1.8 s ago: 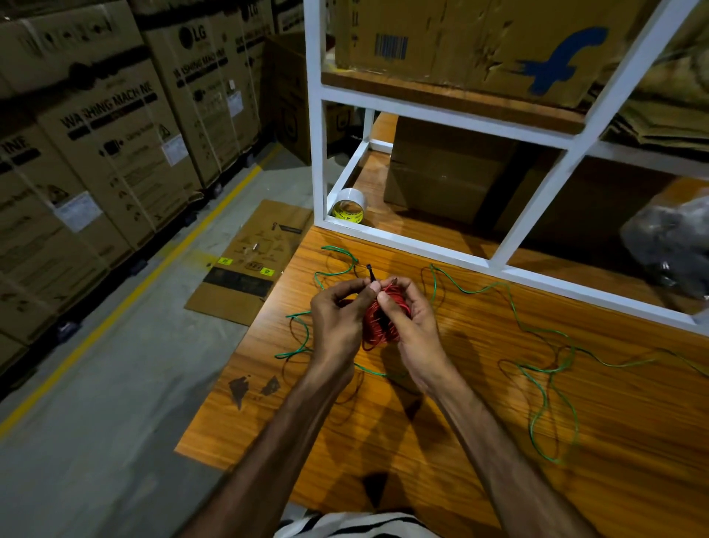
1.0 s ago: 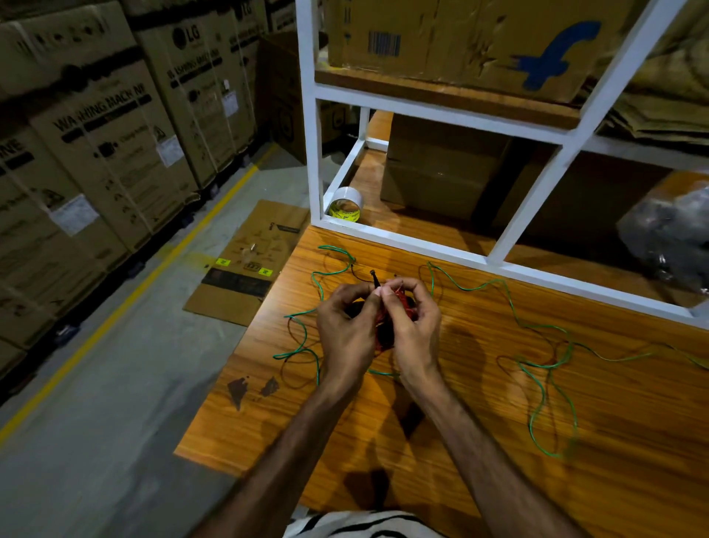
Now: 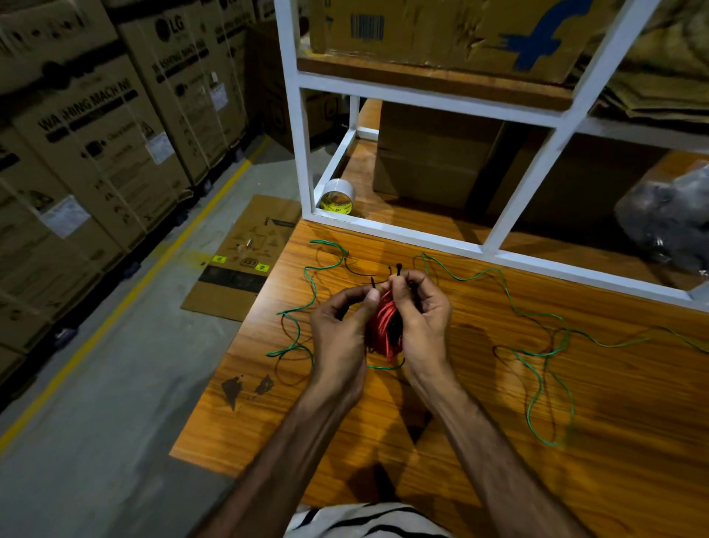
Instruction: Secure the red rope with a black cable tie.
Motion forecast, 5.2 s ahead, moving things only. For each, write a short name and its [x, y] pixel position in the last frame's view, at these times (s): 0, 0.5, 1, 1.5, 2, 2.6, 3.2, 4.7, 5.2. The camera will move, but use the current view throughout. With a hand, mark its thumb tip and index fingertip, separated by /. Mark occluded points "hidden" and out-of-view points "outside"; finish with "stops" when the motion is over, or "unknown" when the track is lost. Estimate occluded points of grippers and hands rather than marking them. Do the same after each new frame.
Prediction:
red rope coil: [384, 324] [392, 330] [391, 329] [392, 332] [391, 332] [391, 333] [389, 335] [387, 339] [388, 343]
black cable tie: [397, 274] [398, 273] [389, 272] [385, 276] [383, 275] [383, 274] [382, 277] stops
left hand: [379, 293]/[376, 291] [389, 299]/[385, 291] [382, 294]/[379, 285] [384, 294]/[380, 283] [381, 293]/[378, 281] [380, 289]/[377, 275] [377, 290]/[376, 278] [375, 294]/[372, 283] [377, 296]/[372, 288]

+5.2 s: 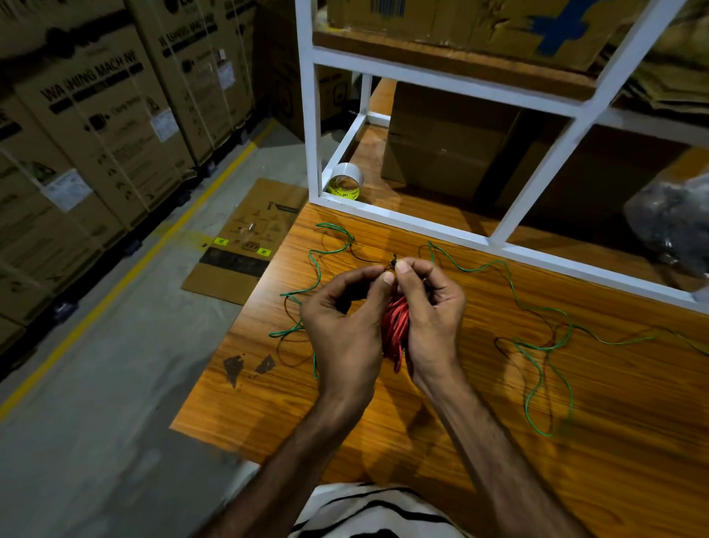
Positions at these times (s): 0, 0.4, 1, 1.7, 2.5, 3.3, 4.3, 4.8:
red rope coil: [395, 326] [397, 328] [398, 332] [410, 332] [408, 338] [409, 342] [400, 342] [408, 343]
black cable tie: [393, 264] [394, 267] [396, 271] [401, 268] [397, 276] [395, 281] [391, 281] [393, 287]
left hand: [387, 278]/[382, 269] [390, 280]/[389, 271] [396, 286]/[399, 286] [404, 283]/[405, 281] [399, 292]/[401, 293] [396, 297]/[398, 296] [389, 288]/[374, 275] [392, 288]/[397, 280]
right hand: [399, 266]/[393, 267] [402, 267]/[396, 265] [403, 268]/[396, 269] [402, 265]/[398, 265] [400, 276]/[394, 276] [397, 278]/[394, 280] [393, 285]/[389, 285] [390, 289]/[389, 290]

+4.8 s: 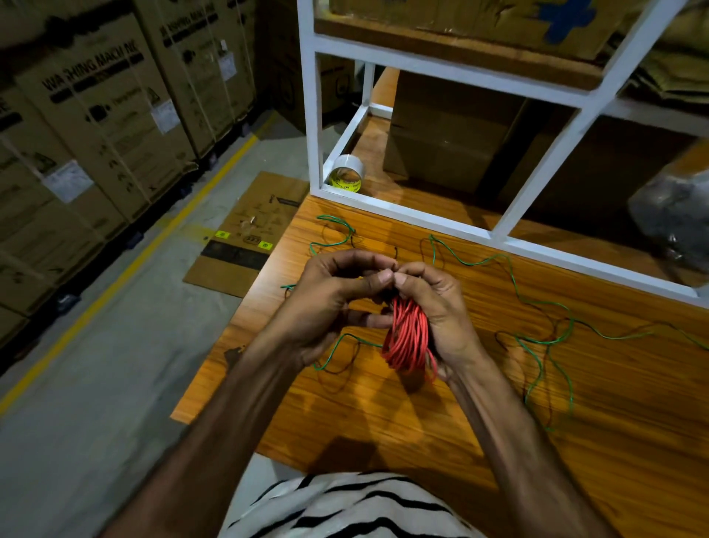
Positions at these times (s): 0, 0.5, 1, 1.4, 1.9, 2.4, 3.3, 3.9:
red rope coil: [408, 334] [412, 334] [416, 334] [412, 332] [415, 329] [400, 322] [412, 294] [414, 303]
black cable tie: [393, 278] [394, 282] [392, 279] [389, 275] [392, 269] [401, 280] [382, 258] [384, 272]
left hand: [392, 279]/[397, 271] [393, 267]/[392, 269] [391, 258]/[389, 258] [376, 239]/[375, 246] [373, 233]/[371, 243] [403, 262]/[398, 265] [389, 260]/[389, 267] [389, 269]/[385, 272]

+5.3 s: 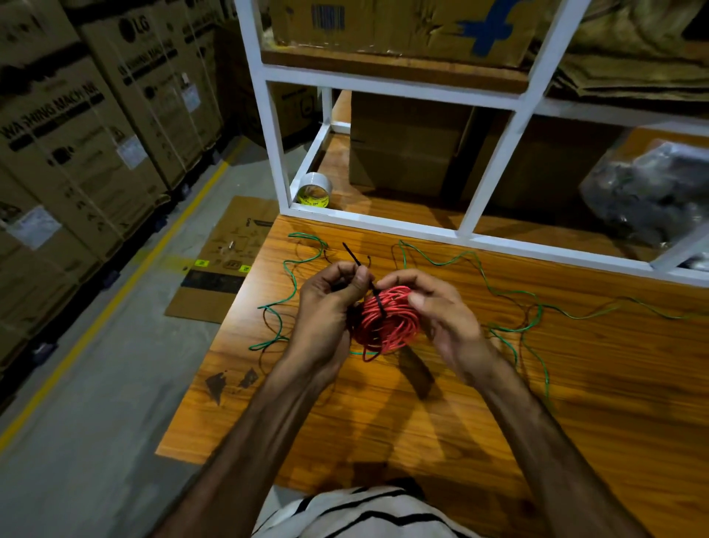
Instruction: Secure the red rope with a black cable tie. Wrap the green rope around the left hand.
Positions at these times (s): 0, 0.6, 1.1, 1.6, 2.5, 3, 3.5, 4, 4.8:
red rope coil: [387, 319] [401, 325] [433, 316] [522, 304] [551, 277] [545, 276] stops
black cable tie: [371, 284] [389, 287] [418, 283] [519, 271] [553, 258] [544, 257] stops
left hand: [371, 271]/[370, 279] [388, 275]/[389, 280] [418, 268]/[420, 277] [508, 293]/[505, 288] [537, 278]/[541, 273] [526, 287]/[516, 283] [426, 387]/[429, 382] [275, 395]/[280, 389] [298, 254]/[307, 250]
right hand: [404, 295]/[380, 286] [392, 294]/[391, 298] [459, 287]/[434, 290] [555, 296]/[530, 294] [571, 270]/[578, 282] [582, 287]/[589, 295] [480, 363]/[477, 365] [328, 371]/[322, 370] [336, 296]/[334, 296]

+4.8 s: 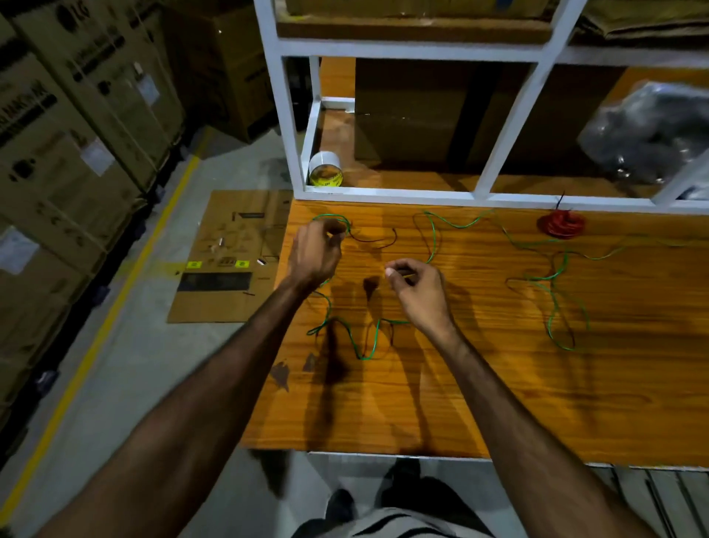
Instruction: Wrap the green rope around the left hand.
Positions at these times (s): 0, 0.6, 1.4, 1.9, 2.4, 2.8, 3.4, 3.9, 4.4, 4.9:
green rope: [382, 322] [384, 319] [381, 332] [377, 347] [359, 353] [369, 360] [449, 348] [451, 325] [448, 326] [447, 336]
left hand: [337, 235]/[344, 230] [323, 215]/[327, 216] [328, 253]/[324, 247] [329, 292]/[349, 274] [342, 273]/[332, 274] [305, 280]/[340, 309] [394, 302]/[426, 324] [405, 362]/[430, 325] [397, 311]/[438, 335] [362, 304]/[436, 334]
right hand: [387, 270]/[384, 270] [389, 251]/[388, 252] [385, 262]/[371, 247] [369, 251]/[358, 237] [359, 282]/[329, 265] [347, 303]/[334, 286] [372, 295]/[368, 288] [370, 303]/[370, 305] [378, 328]/[372, 320] [376, 316]/[369, 319]

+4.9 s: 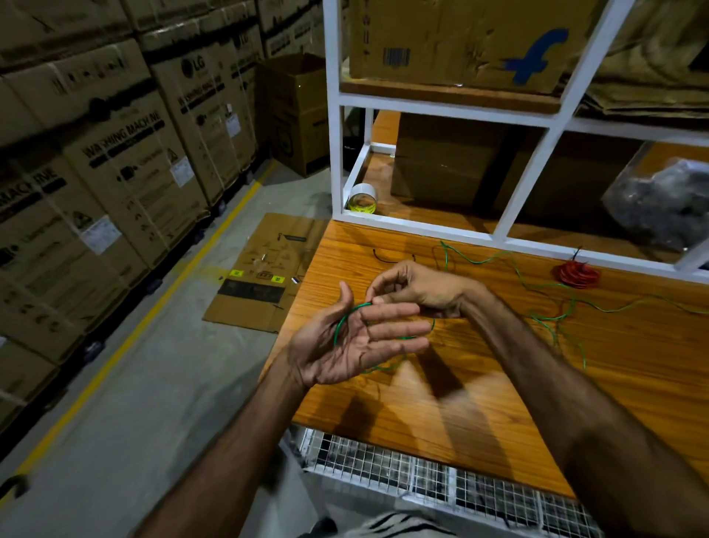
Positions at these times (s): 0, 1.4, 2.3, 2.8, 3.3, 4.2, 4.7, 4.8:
green rope: [430, 323] [434, 299] [464, 340] [471, 330] [474, 331] [518, 331] [487, 327] [489, 326]
left hand: [365, 286]/[422, 322] [344, 326]/[332, 263] [417, 380]/[456, 360] [402, 306]/[439, 317] [357, 286]/[384, 288] [415, 315]/[446, 371] [398, 285]/[407, 262] [393, 293]/[391, 263]
right hand: [377, 305]/[370, 304] [377, 325]/[375, 341] [380, 320]/[387, 321] [398, 332]/[381, 322] [398, 322]/[393, 334] [408, 317]/[416, 327] [409, 314]/[420, 338] [406, 320]/[418, 340]

